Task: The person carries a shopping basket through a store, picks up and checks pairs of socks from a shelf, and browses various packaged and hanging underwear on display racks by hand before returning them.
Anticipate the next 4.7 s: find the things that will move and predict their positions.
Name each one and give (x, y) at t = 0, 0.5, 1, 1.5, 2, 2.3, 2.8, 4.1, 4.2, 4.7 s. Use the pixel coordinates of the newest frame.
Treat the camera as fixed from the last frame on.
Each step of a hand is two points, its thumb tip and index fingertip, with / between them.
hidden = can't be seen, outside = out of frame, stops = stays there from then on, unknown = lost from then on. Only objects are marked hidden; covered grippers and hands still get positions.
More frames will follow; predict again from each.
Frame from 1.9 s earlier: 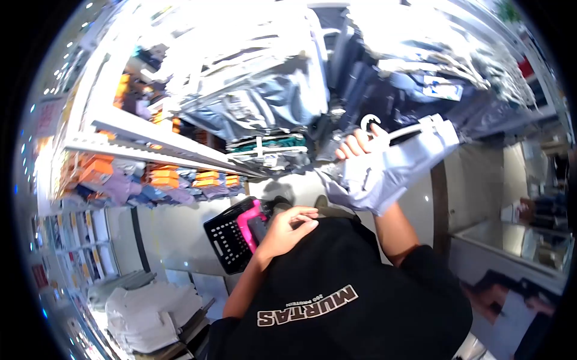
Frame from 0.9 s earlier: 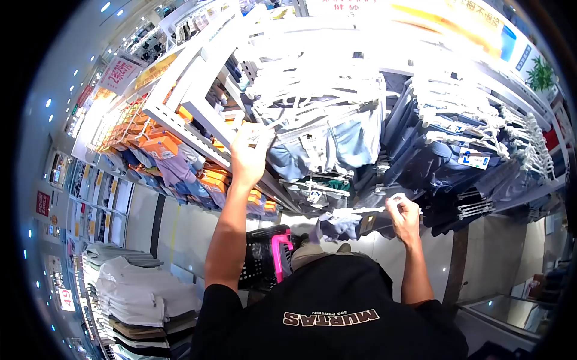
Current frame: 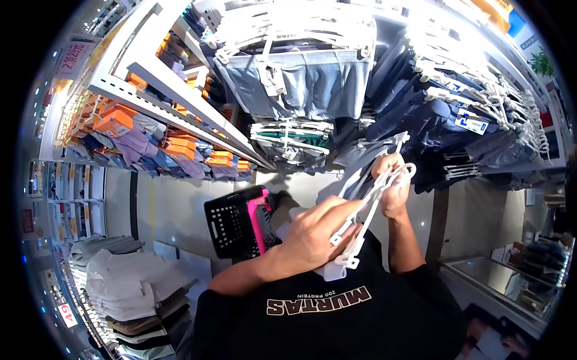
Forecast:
black shopping basket with pink handles: (240, 222) (240, 222) (240, 222) (240, 222) (240, 222) (240, 222) (239, 219) (230, 225) (233, 225) (260, 226)
lavender-gray underwear on hanger: (341, 247) (412, 255) (375, 233) (284, 142) (266, 115) (250, 115) (276, 109) (287, 114) stops
light blue underwear on hanger: (361, 175) (397, 196) (358, 176) (344, 83) (338, 108) (330, 88) (339, 104) (305, 70) (305, 70) hidden
left hand: (360, 230)/(362, 209) (345, 201)/(340, 183) (349, 220)/(351, 214) (272, 175)/(273, 168) (269, 179)/(275, 177) (277, 188)/(277, 185) (272, 200)/(268, 197) (268, 204)/(267, 200) (268, 204)/(267, 200) (281, 206)/(272, 197)
right hand: (380, 185)/(380, 170) (455, 161)/(436, 174) (379, 154)/(379, 165) (301, 93)/(331, 62) (259, 79)/(285, 34) (267, 86)/(284, 60) (298, 70)/(306, 28) (341, 222)/(347, 209) (352, 208)/(361, 194) (486, 142)/(500, 133)

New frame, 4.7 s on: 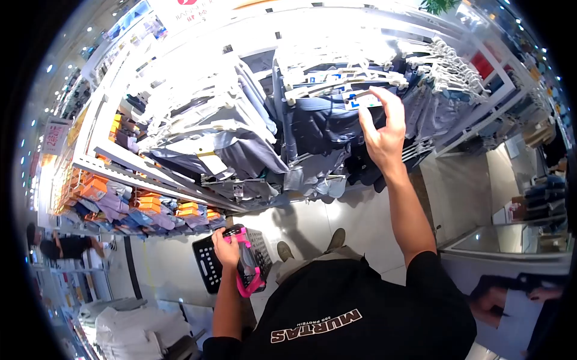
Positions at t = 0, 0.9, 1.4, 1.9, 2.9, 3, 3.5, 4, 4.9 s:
black shopping basket with pink handles: (230, 260) (250, 253) (245, 255) (244, 249) stops
navy patterned briefs on hanger: (331, 121) (330, 117) (326, 121) (343, 173) (421, 189) (418, 193) (338, 194) (331, 199) (332, 204)
navy patterned briefs on hanger: hidden hidden hidden (337, 110) (337, 110) (337, 110) (337, 110) (337, 110) (381, 143)
left hand: (233, 236)/(223, 229) (291, 251)/(286, 247) (296, 234)/(289, 228) (305, 205)/(304, 194) (342, 230)/(344, 222) (338, 226)/(339, 220) (322, 207)/(320, 192) (319, 212)/(319, 205) (315, 220)/(315, 213)
right hand: (362, 108)/(372, 91) (355, 77)/(366, 65) (374, 82)/(377, 86) (401, 124)/(398, 134) (412, 133)/(409, 152) (408, 135)/(402, 153) (320, 189)/(335, 181) (363, 87)/(372, 67) (401, 100)/(409, 91)

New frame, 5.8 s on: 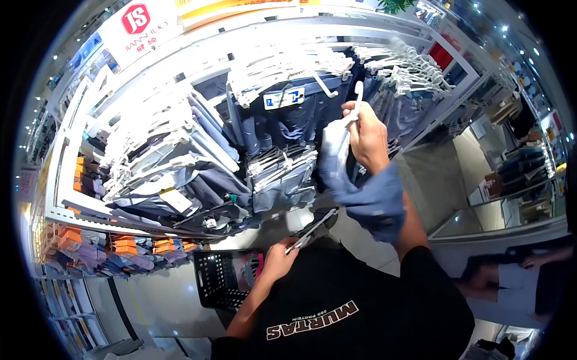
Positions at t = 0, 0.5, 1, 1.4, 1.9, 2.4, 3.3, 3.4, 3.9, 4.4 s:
black shopping basket with pink handles: (227, 280) (227, 280) (227, 280) (227, 280) (227, 280) (227, 276) (281, 265) (289, 265) (319, 262) (321, 257)
navy patterned briefs on hanger: (312, 231) (312, 233) (309, 228) (307, 209) (288, 140) (287, 151) stops
navy patterned briefs on hanger: (361, 184) (291, 128) (299, 130) (299, 130) hidden hidden hidden hidden hidden hidden
left hand: (297, 248)/(296, 240) (297, 250)/(296, 244) (295, 242)/(295, 235) (262, 233)/(255, 221) (272, 269)/(270, 264) (275, 270)/(271, 264) (310, 260)/(303, 264) (320, 259)/(313, 263) (359, 258)/(353, 259) (360, 262)/(356, 258)
right hand: (347, 115)/(348, 108) (327, 109)/(322, 88) (299, 244)/(298, 222) (321, 178)/(328, 178) (314, 114)/(319, 109) (331, 141)/(339, 113) (397, 174)/(399, 163) (397, 168)/(398, 157) (388, 161)/(388, 154) (389, 155)/(391, 154)

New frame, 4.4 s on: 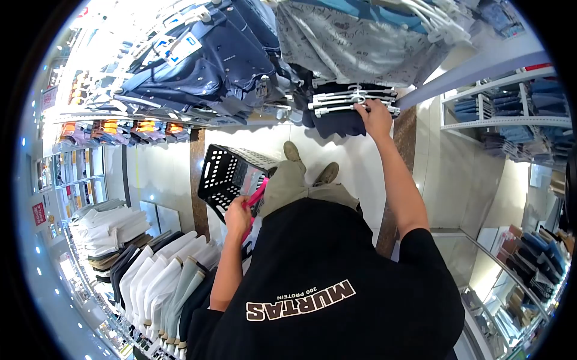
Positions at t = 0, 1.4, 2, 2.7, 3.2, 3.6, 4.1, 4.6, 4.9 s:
plain dark navy underwear on hanger: (344, 121) (377, 173) (307, 148) (303, 165) (301, 174) (314, 175) (306, 176) (306, 169) (324, 162)
plain dark navy underwear on hanger: hidden (338, 114) (338, 114) (340, 119) (370, 154) (392, 172) (344, 119) (340, 115) (340, 115)
left hand: (247, 206)/(247, 199) (244, 192)/(237, 187) (315, 159)/(312, 155) (298, 178)/(297, 174) (305, 183)/(305, 180) (306, 185)/(305, 183) (300, 187)/(300, 184) (298, 181)/(296, 178) (310, 171)/(309, 167)
right hand: (357, 105)/(365, 105) (402, 111)/(395, 119) (331, 148)/(334, 138) (352, 109)/(361, 106) (422, 125)/(413, 130) (426, 127)/(417, 134) (353, 106)/(364, 110) (347, 130)/(351, 123) (324, 172)/(322, 160)

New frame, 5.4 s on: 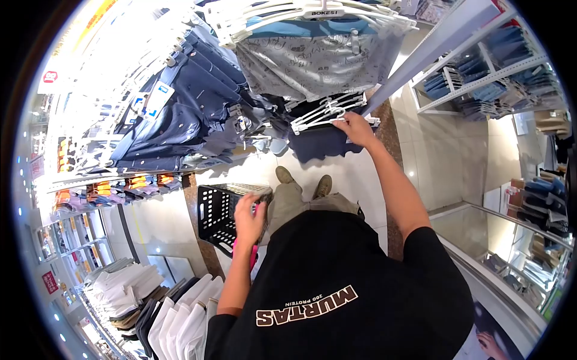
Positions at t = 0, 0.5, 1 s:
left hand: (262, 205)/(257, 198) (245, 240)/(239, 237) (242, 240)/(237, 237)
right hand: (333, 124)/(342, 124) (327, 120)/(336, 116) (330, 167)/(334, 161)

